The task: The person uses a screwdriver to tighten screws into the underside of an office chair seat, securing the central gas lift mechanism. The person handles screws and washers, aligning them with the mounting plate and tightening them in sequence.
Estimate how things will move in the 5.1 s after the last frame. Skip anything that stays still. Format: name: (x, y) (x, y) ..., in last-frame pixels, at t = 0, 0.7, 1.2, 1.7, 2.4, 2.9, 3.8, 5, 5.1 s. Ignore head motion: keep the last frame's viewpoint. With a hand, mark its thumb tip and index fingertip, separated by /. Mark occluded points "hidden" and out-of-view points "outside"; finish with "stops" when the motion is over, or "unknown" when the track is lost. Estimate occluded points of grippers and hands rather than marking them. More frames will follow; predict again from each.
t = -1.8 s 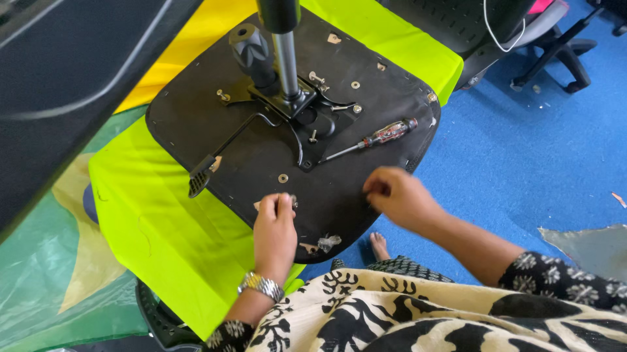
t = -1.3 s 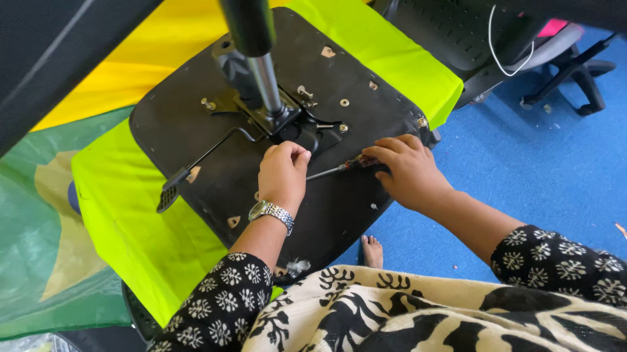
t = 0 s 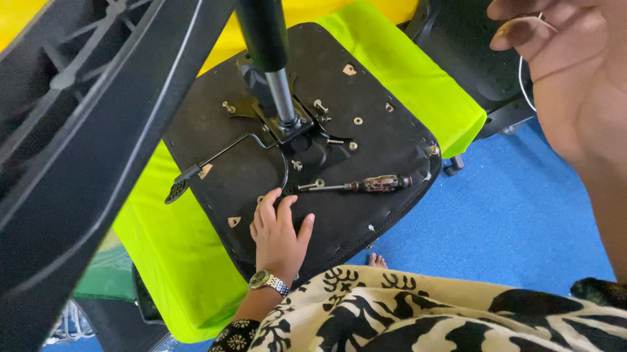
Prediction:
screwdriver with patterned black handle: (364, 185) (357, 183) (389, 146) (404, 117) (409, 110) (406, 104) (388, 88) (374, 82) (374, 85)
black star-shaped chair base: (93, 117) outside stops
silver screw with washer: (353, 146) (353, 146) (353, 146) (353, 146) (357, 135) stops
left hand: (310, 218)/(293, 198) (342, 183)/(339, 167) (334, 184)/(310, 166) (346, 156)/(340, 133) (359, 135)/(354, 131) (360, 134)/(358, 127) (362, 137)/(360, 130) (359, 137)/(355, 132) (358, 138)/(354, 133)
right hand: (492, 54)/(500, 13) (383, 199)/(367, 173) (410, 157)/(396, 138) (421, 121)/(417, 106) (417, 109)/(415, 94) (411, 102)/(414, 91) (396, 84)/(389, 62) (382, 83)/(369, 48) (372, 88)/(366, 54)

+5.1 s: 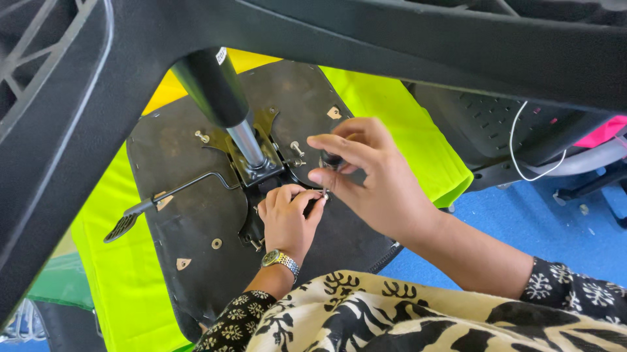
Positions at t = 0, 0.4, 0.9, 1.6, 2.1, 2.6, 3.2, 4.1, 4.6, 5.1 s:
right hand: (319, 175)/(312, 139) (336, 163)/(317, 131) (335, 163)/(318, 129) (329, 161)/(324, 133) (322, 167)/(310, 134) (320, 167)/(307, 144) (314, 172)/(303, 151) (329, 166)/(321, 137) (327, 164)/(318, 134) (326, 163)/(320, 141)

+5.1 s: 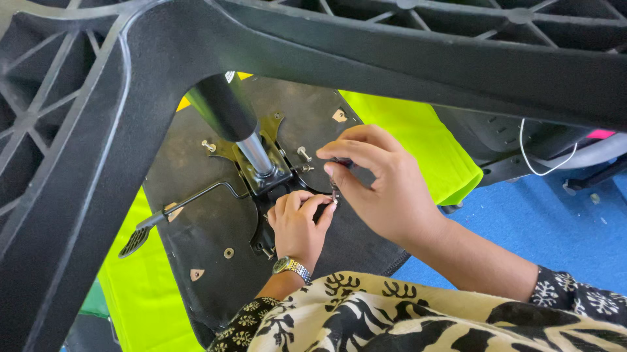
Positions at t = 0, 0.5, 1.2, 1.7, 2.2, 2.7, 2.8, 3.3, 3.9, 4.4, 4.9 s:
screwdriver with patterned black handle: (337, 170) (340, 166) (341, 166) (337, 168) (339, 167) (336, 163) (335, 166) (337, 164) (340, 168) (345, 165) (351, 165)

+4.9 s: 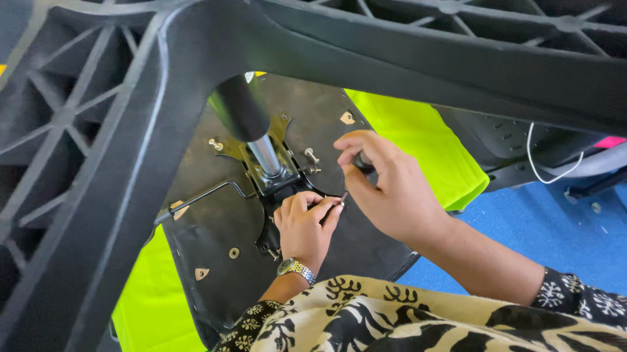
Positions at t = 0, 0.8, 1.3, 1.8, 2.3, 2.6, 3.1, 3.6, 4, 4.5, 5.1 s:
screwdriver with patterned black handle: (360, 168) (354, 179) (353, 172) (359, 167) (362, 165) (356, 165) (344, 167) (337, 164) (356, 173) (351, 188) (337, 175)
right hand: (348, 169)/(343, 147) (347, 187)/(345, 177) (347, 182)/(341, 174) (358, 174)/(354, 165) (376, 167)/(365, 146) (379, 162)/(356, 147) (343, 173)/(333, 164) (337, 176)/(330, 153) (354, 179)/(348, 172) (333, 200)/(340, 180) (320, 192)/(333, 175)

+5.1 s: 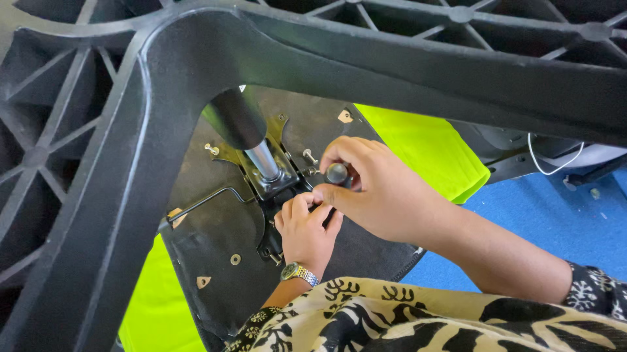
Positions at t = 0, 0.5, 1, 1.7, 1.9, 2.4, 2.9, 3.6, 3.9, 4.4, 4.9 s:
screwdriver with patterned black handle: (338, 176) (349, 165) (341, 166) (345, 168) (341, 169) (348, 166) (352, 166) (351, 164) (349, 165) stops
right hand: (322, 193)/(334, 175) (328, 163)/(335, 155) (338, 166)/(323, 142) (330, 175)/(325, 157) (345, 176)/(325, 150) (338, 178)/(330, 156) (337, 172)/(332, 151) (342, 172)/(334, 151) (352, 173)/(342, 153) (346, 174)/(337, 149) (352, 172)/(338, 152)

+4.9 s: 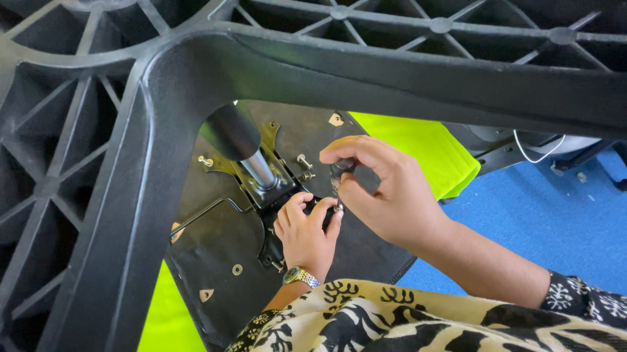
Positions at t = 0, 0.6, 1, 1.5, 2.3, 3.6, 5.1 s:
screwdriver with patterned black handle: (339, 173) (338, 173) (339, 182) (339, 182) (334, 191) (340, 177) (338, 175)
right hand: (344, 178)/(330, 160) (339, 180)/(323, 161) (324, 191)/(316, 174) (327, 197)/(322, 170) (325, 205)/(319, 178) (337, 190)/(324, 166) (345, 185)/(326, 161)

